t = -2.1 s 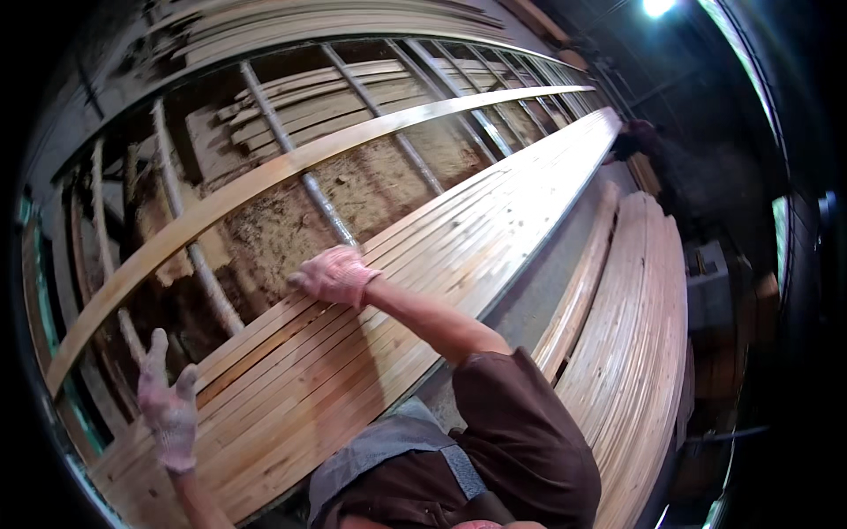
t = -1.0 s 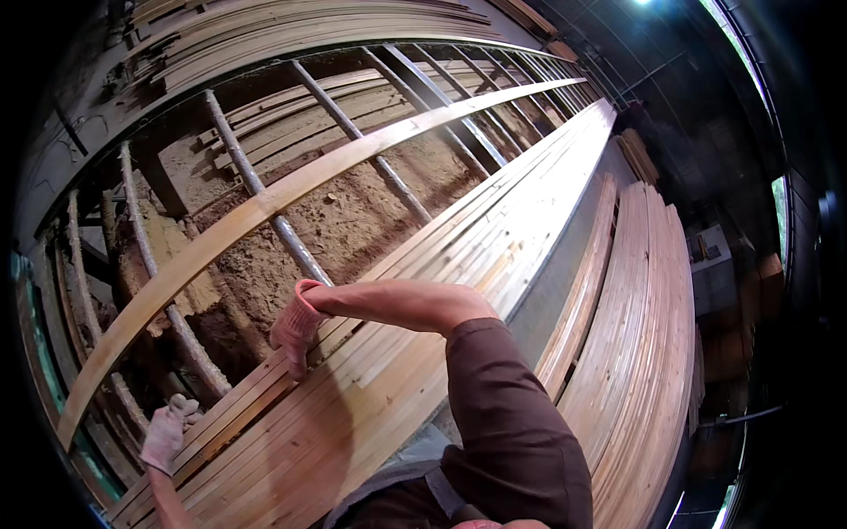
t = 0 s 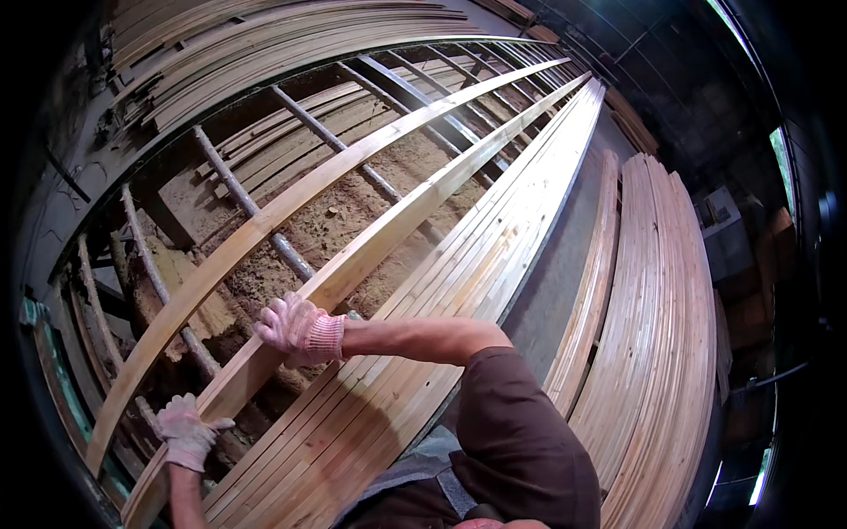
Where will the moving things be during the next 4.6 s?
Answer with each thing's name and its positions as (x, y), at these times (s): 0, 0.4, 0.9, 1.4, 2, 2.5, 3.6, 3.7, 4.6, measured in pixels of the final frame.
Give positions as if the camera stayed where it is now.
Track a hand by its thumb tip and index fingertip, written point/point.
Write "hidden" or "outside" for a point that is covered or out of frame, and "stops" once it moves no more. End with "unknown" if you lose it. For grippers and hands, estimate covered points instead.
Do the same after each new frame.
bundle of long wooden strips: (355, 264) (353, 292) (280, 355) (208, 379) stops
left hand: (235, 427)/(192, 410) (230, 443)/(211, 422) (261, 412)/(212, 399) outside (482, 524)/(486, 507) outside/(429, 525) outside outside unknown
right hand: (284, 348)/(270, 321) (284, 352)/(303, 338) (301, 325)/(316, 310) (271, 362)/(273, 339) outside/(330, 528) outside (152, 526)/(157, 515) outside/(145, 523) (136, 524)/(140, 513)

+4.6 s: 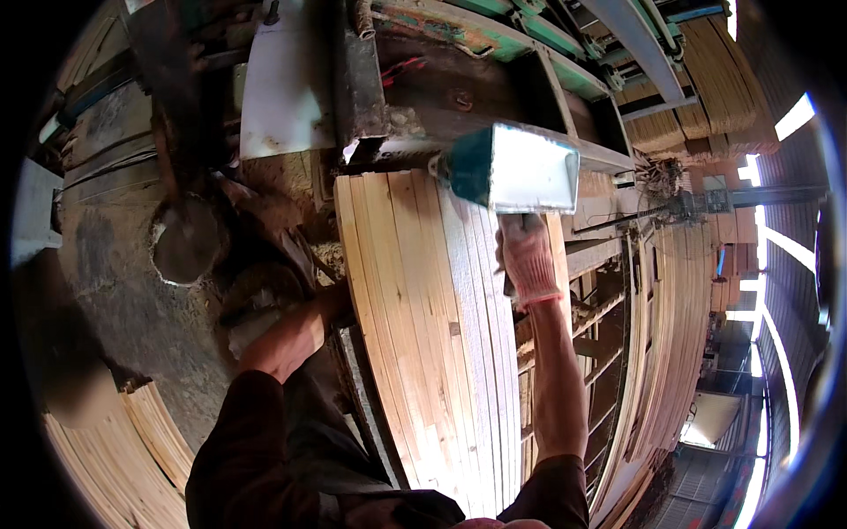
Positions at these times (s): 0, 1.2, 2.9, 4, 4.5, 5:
teal glue roller with hopper: (516, 169) (483, 181) (427, 156) (471, 525) outside (518, 381)
right hand: (507, 212)/(500, 229) (470, 240)/(473, 252) (415, 224)/(425, 210) outside/(467, 527) outside (504, 395)/(504, 376)

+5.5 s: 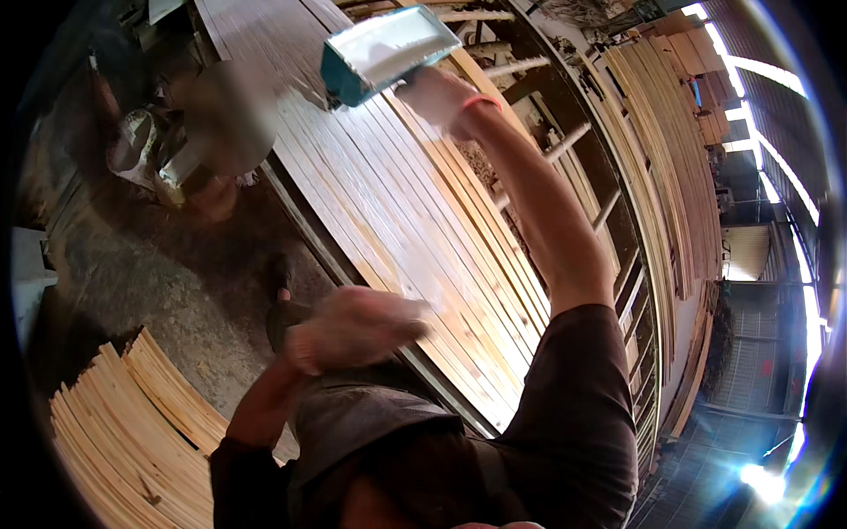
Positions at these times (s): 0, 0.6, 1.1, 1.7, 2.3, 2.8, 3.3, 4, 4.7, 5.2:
teal glue roller with hopper: (388, 54) (541, 270) (585, 396) (552, 303) (572, 335) (585, 358) (611, 423) (618, 456) (620, 466) (624, 480)
left hand: (423, 333)/(423, 304) (551, 434)/(544, 407) (478, 455)/(473, 448) (367, 430)/(373, 432) (349, 466)/(361, 475) (412, 472)/(417, 474) (467, 488)/(461, 485) (512, 505)/(508, 504) (519, 522)/(518, 522) (535, 525)/(532, 523)
right hand: (405, 104)/(412, 90) (545, 305)/(550, 296) (588, 414)/(586, 410) (566, 335)/(560, 331) (460, 184)/(456, 181) (585, 375)/(581, 370) (611, 434)/(608, 429) (619, 462)/(615, 462) (618, 471)/(619, 468) (624, 485)/(623, 483)

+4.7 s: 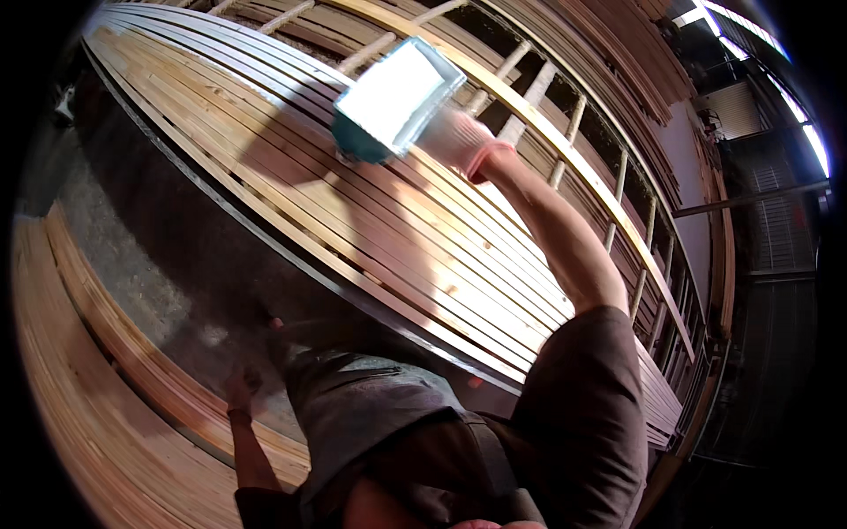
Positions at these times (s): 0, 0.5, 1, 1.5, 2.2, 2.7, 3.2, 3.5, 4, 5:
teal glue roller with hopper: (396, 101) (601, 272) (619, 313) (661, 354) (674, 388) (678, 392) (685, 403) (683, 403) (680, 400) (674, 425)
left hand: (243, 363)/(252, 369) (361, 424)/(360, 419) (455, 463)/(455, 462) (515, 471)/(515, 470) (574, 467)/(575, 469) (578, 472)/(580, 478) (659, 449)/(653, 444) (665, 442)/(662, 438) (594, 471)/(593, 473) (692, 414)/(688, 406)
right hand: (429, 139)/(430, 130) (617, 295)/(607, 285) (624, 329)/(619, 322) (661, 368)/(658, 363) (674, 395)/(672, 389) (678, 398)/(677, 396) (685, 410)/(684, 405) (684, 412)/(683, 409) (679, 408)/(678, 403) (675, 432)/(674, 428)

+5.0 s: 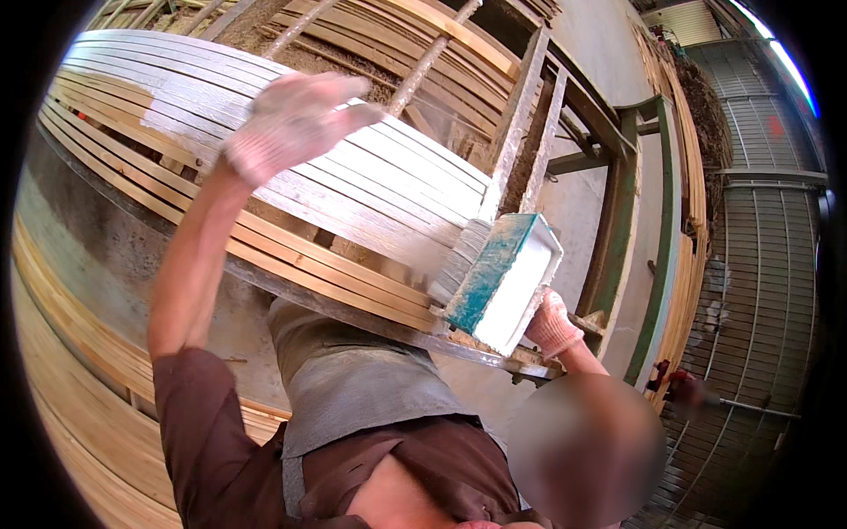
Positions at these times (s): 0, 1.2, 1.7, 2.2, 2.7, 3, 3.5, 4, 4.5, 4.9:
teal glue roller with hopper: (503, 282) (489, 220) (485, 193) (524, 294) (180, 149) (155, 159) (503, 309) (453, 241) (443, 240) (151, 82)
left hand: (382, 118)/(355, 96) (184, 158)/(177, 134) (223, 325)/(222, 330) (259, 377)/(266, 389) (209, 349)/(222, 351) (191, 340)/(203, 338) (229, 366)/(245, 377) (240, 363)/(249, 369) (230, 377)/(243, 386) (151, 298)/(145, 285)
right hand: (516, 311)/(509, 294) (505, 246)/(499, 235) (505, 227)/(508, 222) (527, 324)/(521, 307) (213, 181)/(223, 173) (207, 184)/(214, 168) (533, 310)/(514, 301) (473, 280)/(473, 267) (456, 281)/(447, 259) (167, 110)/(175, 99)

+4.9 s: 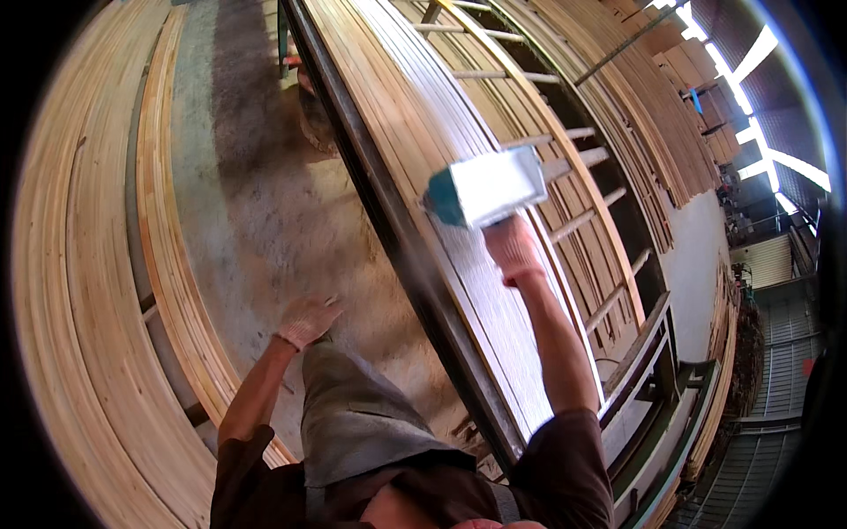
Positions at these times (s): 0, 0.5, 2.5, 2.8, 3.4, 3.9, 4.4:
teal glue roller with hopper: (487, 188) (536, 310) (382, 122) (505, 296) (422, 94) outside outside
left hand: (338, 320)/(334, 303) (395, 185)/(397, 148) (238, 184)/(231, 194) (244, 186)/(239, 198) (224, 161)/(224, 168) (221, 88)/(218, 103) (203, 68)/(204, 71)
right hand: (488, 226)/(492, 220) (538, 341)/(539, 334) (384, 149)/(392, 154) (498, 322)/(500, 318) (410, 104)/(416, 101) outside outside

